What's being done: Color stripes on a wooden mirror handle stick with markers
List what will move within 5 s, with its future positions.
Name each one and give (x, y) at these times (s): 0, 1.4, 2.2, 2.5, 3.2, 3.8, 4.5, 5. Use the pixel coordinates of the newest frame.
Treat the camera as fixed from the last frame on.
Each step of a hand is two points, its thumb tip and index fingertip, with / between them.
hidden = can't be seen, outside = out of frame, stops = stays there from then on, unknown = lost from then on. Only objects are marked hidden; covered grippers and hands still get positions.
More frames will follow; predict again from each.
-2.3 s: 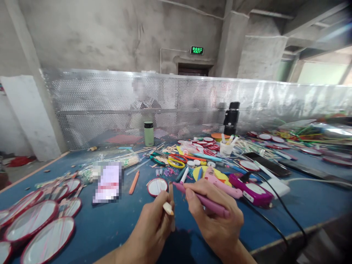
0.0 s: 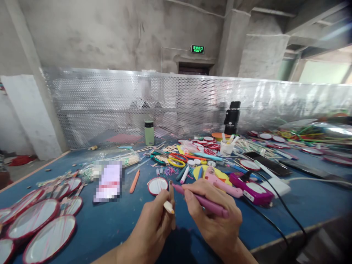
pink marker: (201, 201) (202, 199) (201, 195) (198, 190) (203, 220) (195, 227) (194, 225) (193, 222)
wooden handle stick: (172, 203) (172, 201) (162, 195) (162, 207) (161, 226) (160, 225) (160, 228) (160, 229)
white stick with orange tip: (169, 208) (169, 207) (158, 195) (158, 202) (157, 232) stops
left hand: (175, 201)/(172, 217) (176, 201)/(172, 217) (165, 190)/(164, 203) (164, 196)/(161, 215) (165, 224)/(163, 243) (164, 222)/(160, 241) (164, 223)/(160, 244) (162, 224)/(158, 246)
right hand: (189, 191)/(184, 195) (191, 190)/(185, 194) (189, 186)/(183, 192) (185, 181)/(180, 187) (191, 209)/(185, 212) (181, 214)/(174, 217) (181, 213)/(175, 213) (180, 213)/(174, 213)

